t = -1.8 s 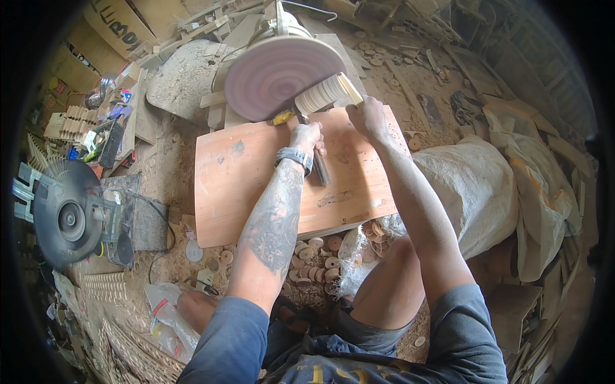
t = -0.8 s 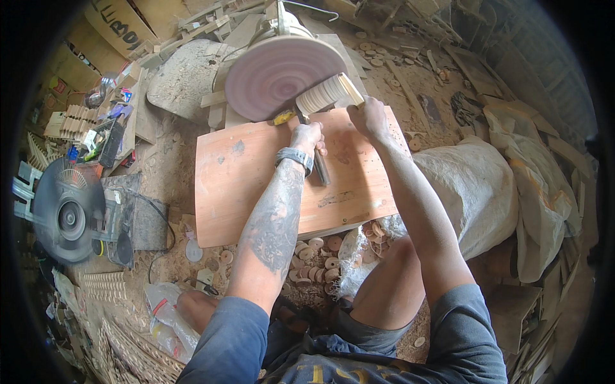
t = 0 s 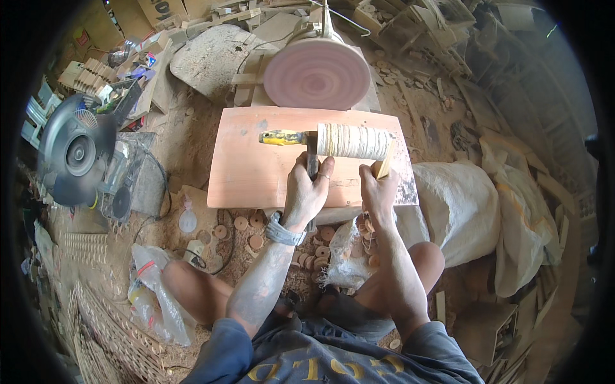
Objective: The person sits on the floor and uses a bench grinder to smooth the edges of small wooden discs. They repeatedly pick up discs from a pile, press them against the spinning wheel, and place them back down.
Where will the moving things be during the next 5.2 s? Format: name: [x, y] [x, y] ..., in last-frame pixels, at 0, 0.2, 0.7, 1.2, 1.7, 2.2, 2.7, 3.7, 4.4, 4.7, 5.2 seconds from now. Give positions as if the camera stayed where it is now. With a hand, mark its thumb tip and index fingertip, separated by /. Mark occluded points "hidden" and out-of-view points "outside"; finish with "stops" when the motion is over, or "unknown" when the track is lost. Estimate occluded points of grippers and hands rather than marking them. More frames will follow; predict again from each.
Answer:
yellow-handled spindle tool with dark bar grip: [307, 139] [294, 155] [323, 132] [323, 104] [319, 110] [319, 109] [319, 109] [320, 109] [290, 143] [206, 179] [104, 304]
flat wooden stick: [383, 165] [370, 178] [382, 153] [377, 108] [372, 109] [371, 107] [373, 108] [373, 107] [370, 164] [364, 183] [351, 202]
stack of smooth pale wooden discs: [353, 142] [337, 156] [356, 131] [350, 99] [345, 102] [344, 101] [346, 101] [346, 101] [337, 143] [251, 163] [107, 275]
left hand: [331, 161]/[318, 169] [314, 182]/[305, 180] [340, 161]/[333, 151] [339, 117]/[334, 120] [338, 122]/[334, 126] [338, 120]/[334, 126] [338, 120]/[334, 127] [338, 121]/[335, 128] [311, 166]/[302, 172] [233, 195]/[236, 201] [117, 296]/[125, 298]
right hand: [364, 168]/[369, 180] [352, 184]/[356, 188] [367, 157]/[370, 161] [369, 118]/[372, 120] [365, 121]/[372, 122] [366, 120]/[371, 121] [368, 120]/[373, 121] [368, 118]/[372, 121] [349, 165]/[352, 178] [346, 173]/[349, 185] [338, 192]/[344, 203]

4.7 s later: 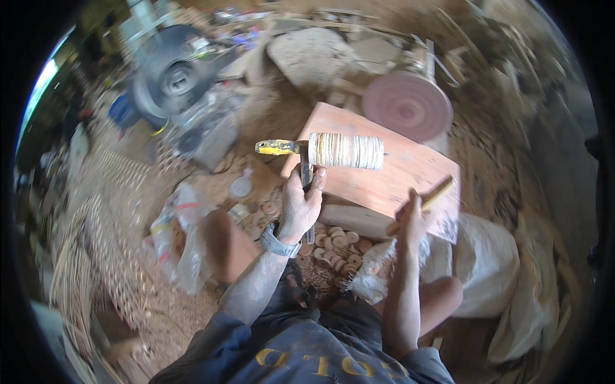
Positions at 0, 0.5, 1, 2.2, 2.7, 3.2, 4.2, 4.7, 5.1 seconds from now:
yellow-handled spindle tool with dark bar grip: [303, 149] [133, 216] [104, 250] [296, 157] [297, 159] [302, 163] [315, 171] stops
flat wooden stick: [423, 204] [402, 222] [400, 223] [298, 143] [300, 153] [300, 169] [308, 180] stops
stack of smooth pale wooden discs: [346, 152] [153, 192] [137, 235] hidden hidden hidden hidden hidden hidden
stack of rough wooden discs: hidden hidden hidden [351, 266] [368, 250] [361, 249] [296, 245] [297, 228] [296, 229]
left hand: [322, 171]/[319, 178] [152, 215]/[159, 221] [115, 258]/[115, 270] [288, 131]/[297, 143] [289, 136]/[297, 147] [295, 140]/[296, 143] [304, 145]/[310, 142] [308, 142]/[311, 156] [302, 145]/[307, 146]
right hand: [412, 192]/[411, 202] [395, 210]/[396, 220] [392, 209]/[396, 222] [346, 267]/[357, 258] [360, 252]/[374, 248] [354, 251]/[367, 242] [288, 256]/[292, 242] [292, 235]/[294, 224] [293, 233]/[294, 226]

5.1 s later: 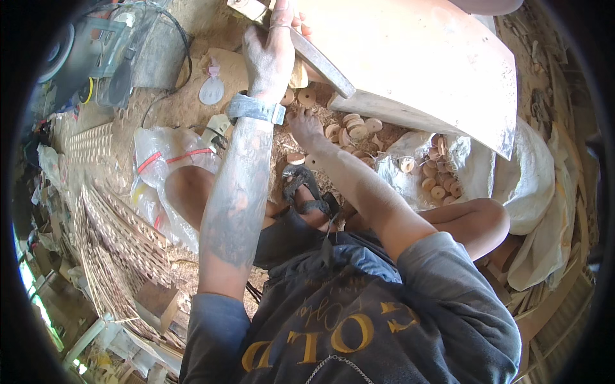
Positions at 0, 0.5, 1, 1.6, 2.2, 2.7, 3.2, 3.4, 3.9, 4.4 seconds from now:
yellow-handled spindle tool with dark bar grip: [305, 49] [309, 49] [308, 51] [299, 46] [301, 19] [307, 66] [307, 68] [305, 67] [309, 73] [313, 75]
flat wooden stick: [299, 67] [299, 67] [298, 68] [290, 5] [312, 44] [330, 73] [323, 74] [315, 70] [327, 73] [326, 74]
stack of rough wooden discs: [297, 118] [296, 130] [295, 150] [475, 93] [463, 59] [471, 93] [473, 101] [477, 99] [486, 92] [444, 78]
left hand: [274, 12]/[285, 10] [275, 12]/[283, 9] [283, 6]/[294, 24] [285, 6]/[294, 26] [334, 39]/[326, 53] [350, 102]/[324, 107] [346, 103]/[318, 111] [341, 100]/[315, 106] [346, 101]/[327, 103] [352, 103]/[332, 107]
right hand: [294, 126]/[293, 115] [296, 135]/[296, 118] [276, 156]/[292, 152] [448, 109]/[469, 83] [454, 64]/[470, 46] [458, 107]/[481, 69] [453, 117]/[493, 76] [449, 110]/[520, 87] [484, 105]/[514, 83] [438, 94]/[476, 67]

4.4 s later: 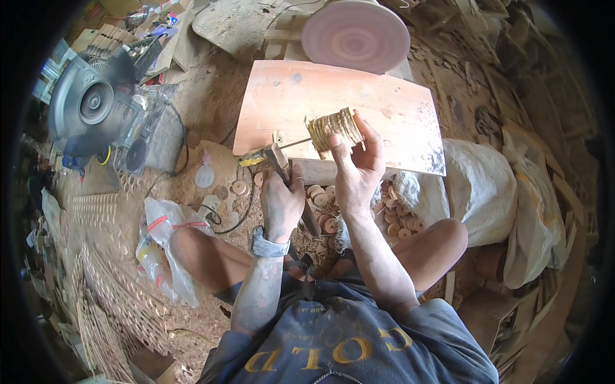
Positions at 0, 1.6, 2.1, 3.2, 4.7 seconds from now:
yellow-handled spindle tool with dark bar grip: [271, 154] [257, 138] [267, 139] [270, 138] [263, 142]
flat wooden stick: [279, 152] [254, 129] [260, 150] [264, 153] [258, 135]
stack of rough wooden discs: [333, 132] hidden hidden hidden [232, 100]
stack of rough wooden discs: hidden [349, 218] [345, 211] [291, 225] [278, 183]
left hand: [297, 168]/[287, 174] [239, 108]/[250, 110] [246, 119]/[254, 111] [249, 119]/[256, 111] [254, 113]/[264, 116]
right hand: [331, 142]/[354, 116] [340, 219]/[342, 210] [341, 216]/[342, 208] [288, 233]/[287, 224] [269, 182]/[270, 172]

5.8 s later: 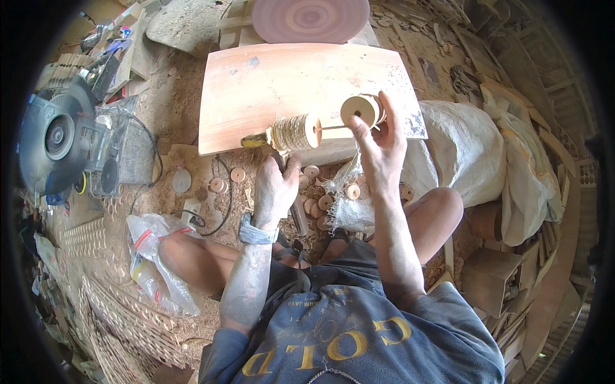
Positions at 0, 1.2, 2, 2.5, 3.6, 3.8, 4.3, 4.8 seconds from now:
yellow-handled spindle tool with dark bar grip: [270, 138] [287, 202] [255, 233] [246, 223] [224, 177] [227, 170] [291, 47] [286, 86]
flat wooden stick: hidden [298, 174] [266, 185] [248, 192] [311, 173] [313, 164] [370, 67] [367, 78]
stack of rough wooden discs: [296, 132] [274, 153] [238, 183] hidden [239, 160] [240, 152] [312, 41] [304, 74]
stack of rough wooden discs: [363, 111] [294, 131] [273, 175] [203, 183] [270, 142] [274, 133] [342, 36] [336, 63]
left hand: [291, 156]/[287, 159] [287, 171]/[299, 180] [250, 203]/[258, 207] [233, 198]/[250, 206] [248, 172]/[256, 189] [250, 165]/[255, 176] [314, 58]/[308, 70] [312, 89]/[309, 106]
right hand: [353, 120]/[383, 98] [310, 169]/[329, 100] [280, 228]/[288, 138] [273, 207]/[279, 175] [328, 177]/[309, 151] [325, 168]/[317, 140] [366, 67]/[361, 61] [371, 75]/[375, 67]

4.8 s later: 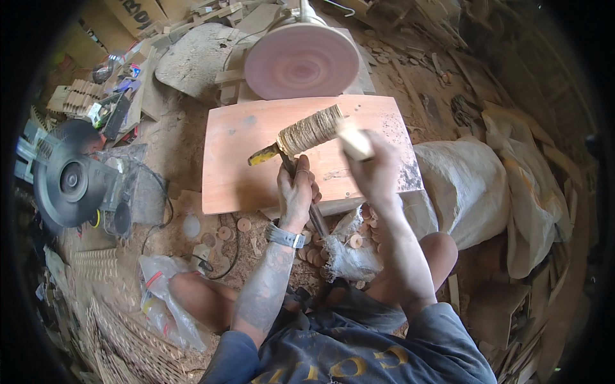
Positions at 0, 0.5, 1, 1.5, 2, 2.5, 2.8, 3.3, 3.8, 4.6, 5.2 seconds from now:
yellow-handled spindle tool with dark bar grip: [280, 151] [273, 153] [282, 137] [308, 97] [311, 100] [309, 98] [314, 97] [311, 96] stops
flat wooden stick: [355, 141] [353, 139] [364, 130] [368, 88] [366, 84] [367, 84] [372, 88] [368, 89] [367, 92] [369, 88] [363, 84]
stack of rough wooden discs: [296, 138] [290, 140] [303, 126] [324, 90] [323, 88] [324, 88] [329, 90] [326, 89] [325, 94] [327, 89] [321, 89]
stack of rough wooden discs: [326, 125] [323, 126] [336, 116] [349, 82] [346, 81] [347, 81] [352, 84] [350, 82] [350, 86] [352, 83] [345, 81]
left hand: [303, 153]/[302, 170] [298, 157]/[297, 171] [307, 146]/[305, 159] [326, 103]/[324, 115] [330, 105]/[330, 114] [331, 105]/[329, 113] [332, 108]/[331, 115] [330, 102]/[329, 111] [331, 109]/[328, 117] [333, 106]/[331, 113] [332, 106]/[331, 113]
right hand: [358, 139]/[363, 129] [344, 154]/[349, 142] [349, 142]/[355, 149] [360, 96]/[367, 101] [365, 96]/[368, 97] [364, 96]/[367, 98] [369, 101]/[375, 104] [361, 102]/[368, 109] [360, 107]/[367, 113] [363, 103]/[371, 106] [362, 100]/[366, 103]

